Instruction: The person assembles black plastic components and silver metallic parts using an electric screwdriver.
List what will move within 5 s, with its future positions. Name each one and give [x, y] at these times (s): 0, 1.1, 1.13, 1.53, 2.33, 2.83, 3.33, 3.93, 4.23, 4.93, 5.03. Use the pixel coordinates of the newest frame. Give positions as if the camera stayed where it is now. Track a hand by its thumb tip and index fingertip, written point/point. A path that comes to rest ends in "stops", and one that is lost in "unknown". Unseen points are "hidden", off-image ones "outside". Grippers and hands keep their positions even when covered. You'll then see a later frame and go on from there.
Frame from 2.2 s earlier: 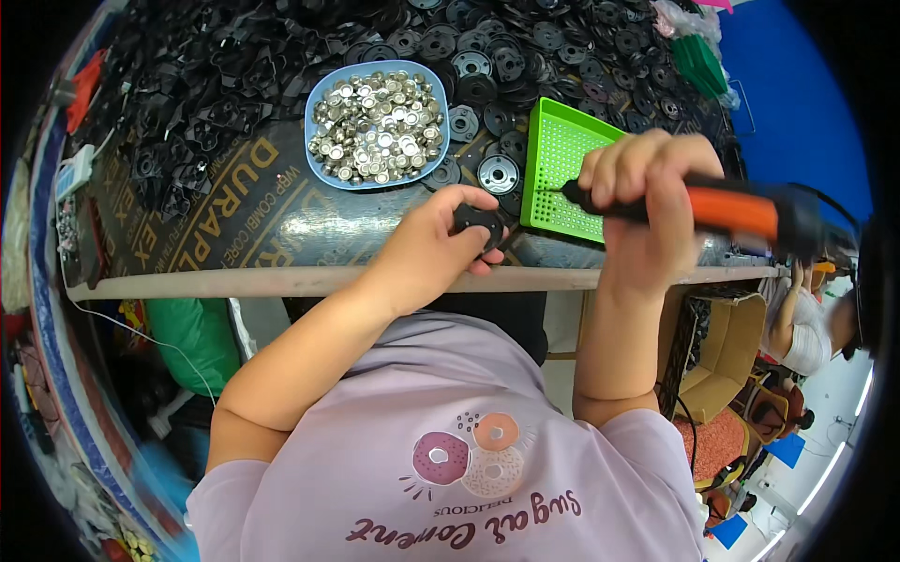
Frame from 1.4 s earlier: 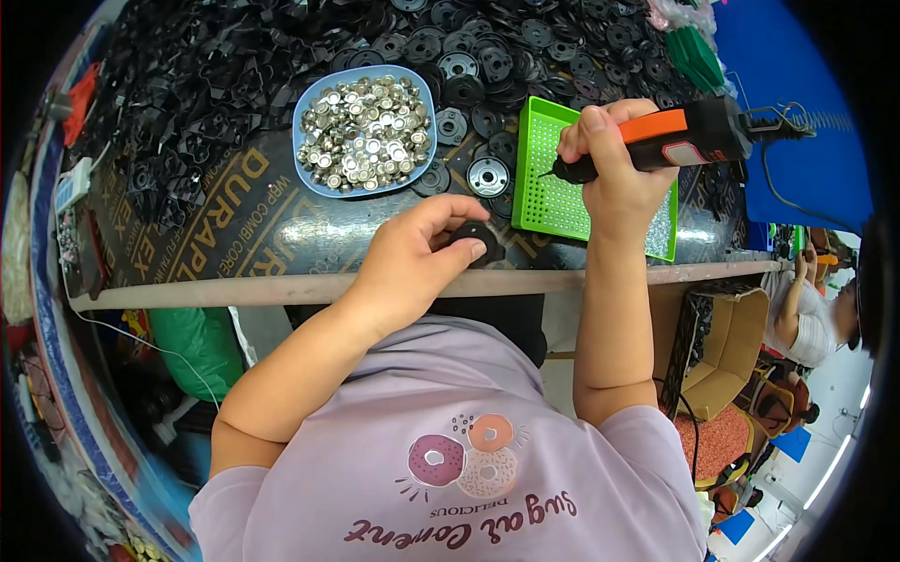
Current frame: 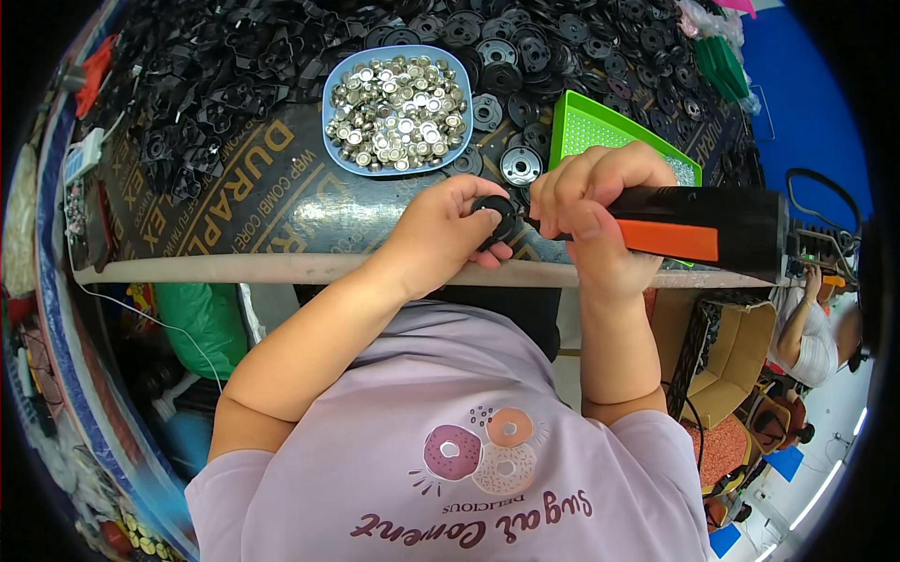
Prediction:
black and orange electric screwdriver: [661, 228] [670, 138] stops
black plastic bracket: hidden hidden hidden hidden [347, 142] [390, 141] [383, 139] [377, 134] hidden hidden hidden
black plastic bracket: hidden hidden hidden hidden hidden hidden hidden hidden hidden [351, 134] [372, 131]
left hand: [499, 213]/[504, 201] [305, 317]/[311, 291] [302, 308]/[308, 286] [238, 97]/[209, 90] [342, 147]/[357, 103] [394, 165]/[394, 99] [390, 157]/[389, 105] [379, 157]/[385, 105] [345, 149]/[370, 98] [358, 149]/[358, 97] [374, 150]/[372, 93]
right hand: [546, 202]/[597, 192] [566, 232]/[580, 201] [555, 232]/[566, 199] [507, 204]/[493, 189] [432, 129]/[436, 127] [411, 133]/[413, 136] [407, 144]/[416, 130] [412, 144]/[401, 128] [441, 132]/[436, 119] [421, 140]/[417, 130] [419, 137]/[418, 130]

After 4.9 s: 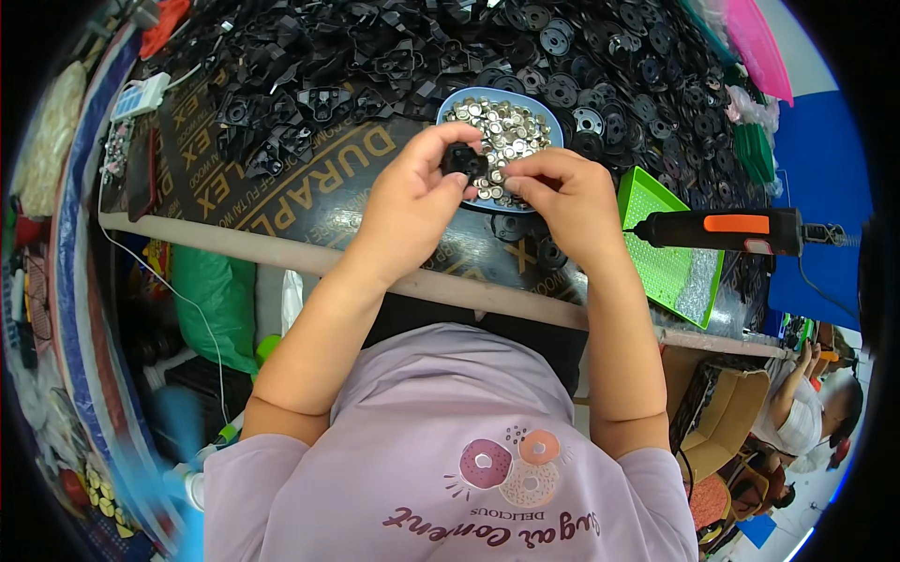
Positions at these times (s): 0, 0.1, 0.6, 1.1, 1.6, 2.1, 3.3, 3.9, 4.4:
black plastic bracket: [463, 162] [483, 165] [498, 174] [465, 175] [487, 188] [478, 189] [499, 211] [513, 219] [522, 222]
small silver metal cap: hidden [507, 179] [504, 179] [465, 174] [486, 187] [478, 188] [500, 210] [513, 219] hidden
black plastic disc: hidden hidden hidden [531, 246] [503, 246] [489, 256] [538, 223] [589, 230] [538, 231]
left hand: [466, 178]/[476, 130] [481, 182]/[490, 131] [503, 194]/[506, 138] [465, 171]/[465, 134] [470, 188]/[481, 149] [463, 191]/[475, 152] [487, 221]/[500, 168] [505, 223]/[514, 175] [522, 239]/[536, 190]
right hand: [516, 183]/[514, 174] [516, 180]/[515, 174] [512, 180]/[512, 173] [537, 243]/[536, 227] [518, 265]/[517, 236] [523, 275]/[519, 257] [539, 246]/[557, 239] [602, 253]/[574, 192] [520, 264]/[553, 206]

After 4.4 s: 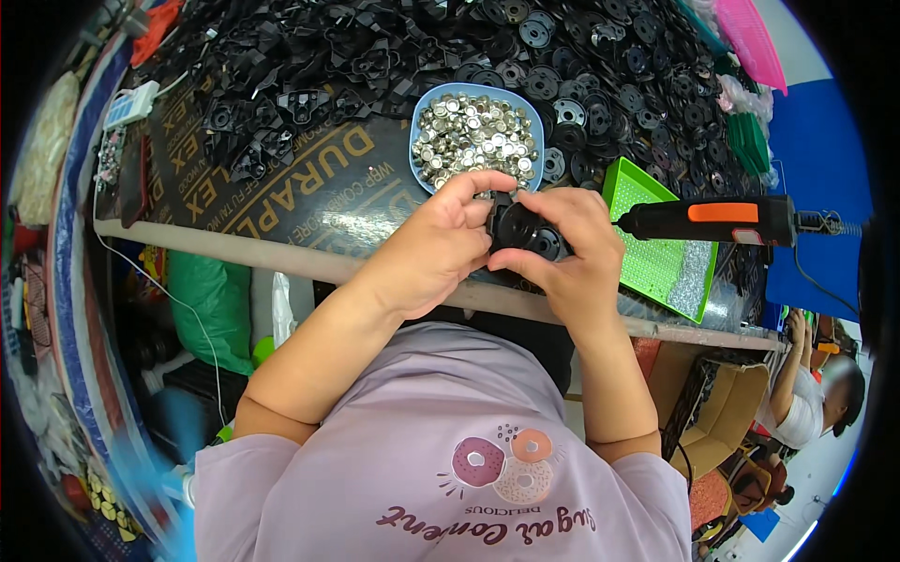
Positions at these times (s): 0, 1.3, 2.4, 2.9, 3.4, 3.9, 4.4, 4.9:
black and orange electric screwdriver: [707, 221] [707, 221] [715, 274] [732, 286] [700, 297] [688, 309] [695, 356] [737, 344]
black plastic bracket: [499, 218] [511, 258] [549, 275] stops
black plastic disc: [516, 226] [513, 255] [551, 275] stops
left hand: [499, 235]/[514, 184] [520, 258]/[531, 221] [558, 282]/[563, 257] [559, 279]/[564, 257] [567, 278]/[568, 260] [567, 277]/[569, 261] [566, 282]/[568, 262] [563, 292]/[560, 274]
right hand: [500, 260]/[530, 200] [594, 296]/[650, 269] [665, 243]/[694, 246] [727, 264]/[730, 258] [646, 265]/[681, 262] [625, 288]/[655, 273] [634, 392]/[660, 325] [722, 368]/[729, 321]

